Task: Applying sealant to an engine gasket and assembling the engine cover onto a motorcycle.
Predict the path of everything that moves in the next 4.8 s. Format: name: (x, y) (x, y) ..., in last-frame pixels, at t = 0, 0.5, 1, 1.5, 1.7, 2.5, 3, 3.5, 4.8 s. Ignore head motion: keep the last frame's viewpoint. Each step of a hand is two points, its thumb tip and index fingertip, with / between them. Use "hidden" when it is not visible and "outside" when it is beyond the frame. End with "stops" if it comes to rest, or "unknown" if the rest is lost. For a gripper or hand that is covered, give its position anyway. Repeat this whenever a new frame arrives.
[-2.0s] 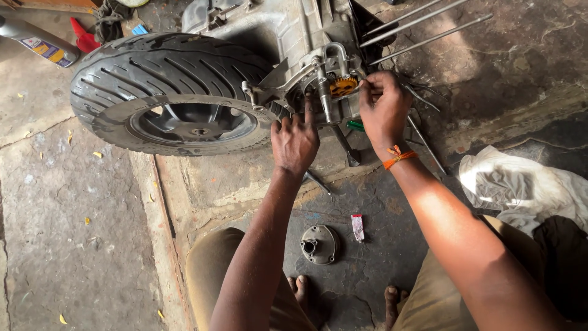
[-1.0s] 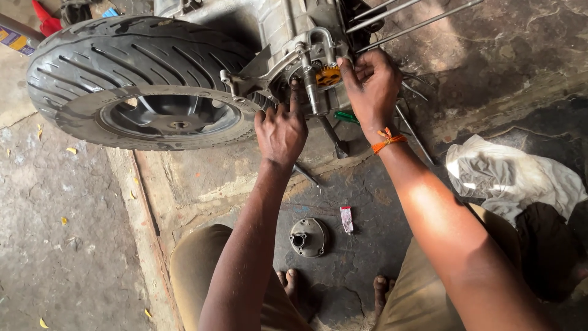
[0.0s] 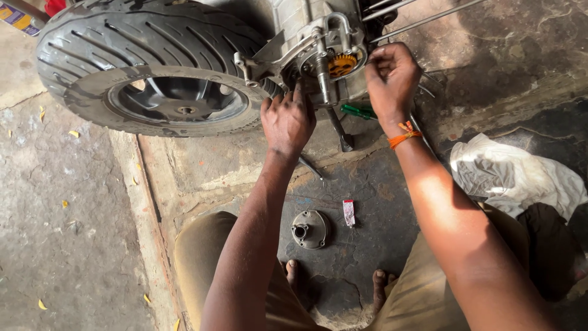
left hand: (306, 99)/(297, 78) (306, 105)/(300, 83) (319, 85)/(310, 59) (347, 85)/(332, 48) (347, 84)/(330, 48) (315, 83)/(327, 49) (327, 86)/(326, 51) (319, 90)/(327, 57) (305, 120)/(300, 134)
right hand: (369, 61)/(373, 56) (373, 62)/(377, 57) (353, 78)/(363, 51) (345, 90)/(359, 50) (345, 90)/(369, 50) (341, 111)/(367, 64) (349, 93)/(362, 57) (350, 84)/(357, 54) (390, 75)/(389, 65)

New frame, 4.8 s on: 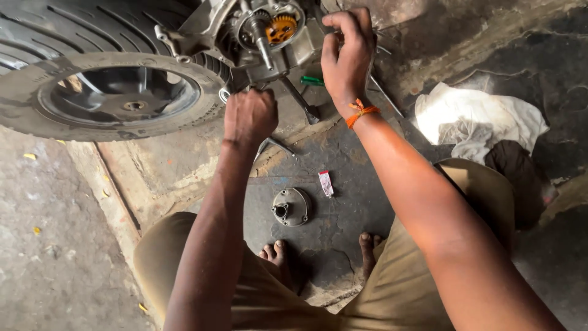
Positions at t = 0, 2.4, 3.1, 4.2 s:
red and white sealant tube: (325, 183) (339, 179) (345, 186) (355, 189)
small white tube cap: hidden (389, 143) (387, 144) (364, 188)
left hand: (263, 98)/(262, 113) (342, 183)/(334, 180) (343, 186)/(338, 184) (357, 188)/(359, 186)
right hand: (333, 34)/(329, 23) (436, 145)/(437, 129) (384, 152)/(382, 144) (363, 175)/(368, 194)

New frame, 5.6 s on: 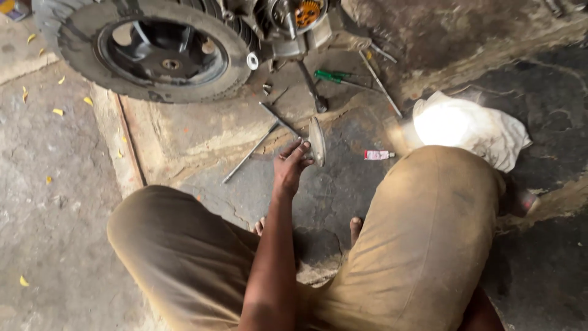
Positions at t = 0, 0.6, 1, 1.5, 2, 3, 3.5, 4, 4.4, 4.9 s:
round metal engine cover: (315, 142) (286, 130) (196, 136) (178, 162) (189, 151) (254, 168) (256, 183) (260, 187) (274, 198) (284, 206)
red and white sealant tube: (376, 155) (376, 155) (532, 129) (266, 210) (263, 205) (353, 185) (344, 173) (342, 167) (360, 137) (359, 130)
small white tube cap: (392, 154) (357, 176) (327, 193) (282, 220) (299, 207) hidden hidden hidden hidden hidden
left hand: (302, 146)/(302, 142) (283, 138)/(295, 141) (218, 139)/(244, 148) (223, 162)/(245, 159) (215, 160)/(234, 160) (262, 155)/(271, 154) (275, 165)/(277, 166) (275, 170)/(278, 167) (277, 175)/(280, 174) (278, 180)/(283, 178)
right hand: (502, 184)/(499, 179) (481, 162)/(479, 156) (506, 146)/(506, 135) (277, 209)/(274, 220) (283, 217)/(287, 209) (335, 191)/(331, 179) (325, 183)/(323, 173) (321, 164)/(323, 157) (337, 145)/(338, 136) (338, 142)/(334, 138)

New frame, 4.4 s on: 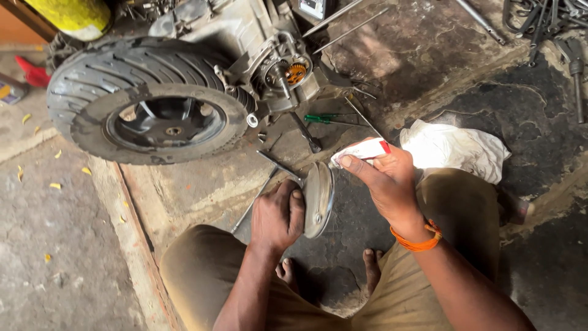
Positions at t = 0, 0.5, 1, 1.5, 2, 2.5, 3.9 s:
round metal engine cover: (317, 200) (319, 204) (286, 185) (289, 178) (302, 182) (303, 184) (302, 187)
red and white sealant tube: (363, 151) (359, 147) (320, 180) (318, 218) stops
left hand: (296, 192)/(297, 192) (298, 196)/(300, 195) (282, 192)/(286, 177) (273, 182)/(278, 171) (283, 176)/(288, 181) (284, 176)/(287, 187) (289, 171)/(298, 187)
right hand: (346, 160)/(345, 152) (345, 158)/(340, 156) (322, 187)/(322, 180) (322, 216)/(327, 215) (322, 162)/(303, 144) (328, 163)/(309, 147) (320, 176)/(306, 161)

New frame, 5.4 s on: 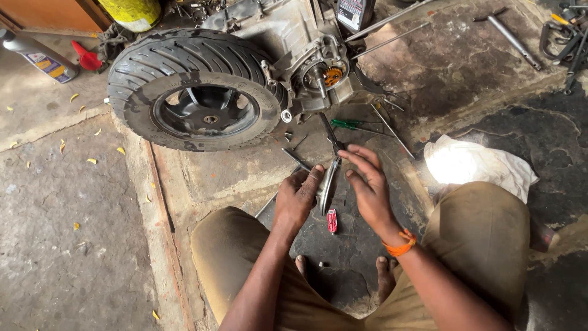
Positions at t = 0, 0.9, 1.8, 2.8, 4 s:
round metal engine cover: (328, 186) (318, 193) (316, 196) (308, 187) (315, 151)
left hand: (319, 167)/(319, 185) (303, 163)/(305, 186) (310, 160)/(306, 184) (303, 149)/(291, 180) (315, 109)/(299, 135)
right hand: (350, 174)/(341, 155) (329, 193)/(319, 176) (337, 182)/(327, 167) (323, 210)/(302, 206) (335, 149)/(314, 127)

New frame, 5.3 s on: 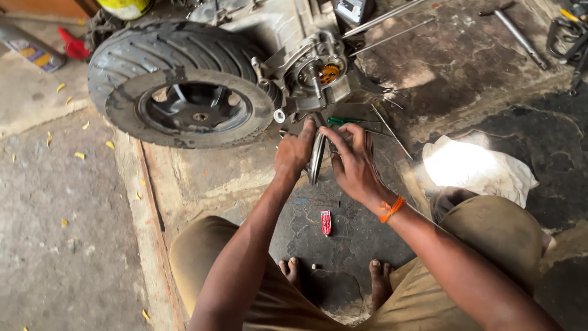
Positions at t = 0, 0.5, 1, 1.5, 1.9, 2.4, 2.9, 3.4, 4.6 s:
red and white sealant tube: (325, 222) (325, 222) (325, 222) (325, 222) (325, 222) (325, 222) (324, 225) (340, 180) (329, 156)
left hand: (309, 119)/(299, 145) (315, 120)/(299, 145) (314, 119)/(302, 141) (296, 120)/(292, 149) (302, 129)/(296, 134) (312, 129)/(315, 139) (308, 110)/(313, 117) (300, 110)/(302, 121) (312, 115)/(314, 132)
right hand: (339, 158)/(323, 130) (336, 164)/(326, 150) (329, 182)/(315, 179) (332, 177)/(310, 152) (315, 188)/(319, 178) (358, 158)/(352, 166) (321, 234)/(330, 235) (348, 180)/(346, 180) (344, 146)/(351, 139)

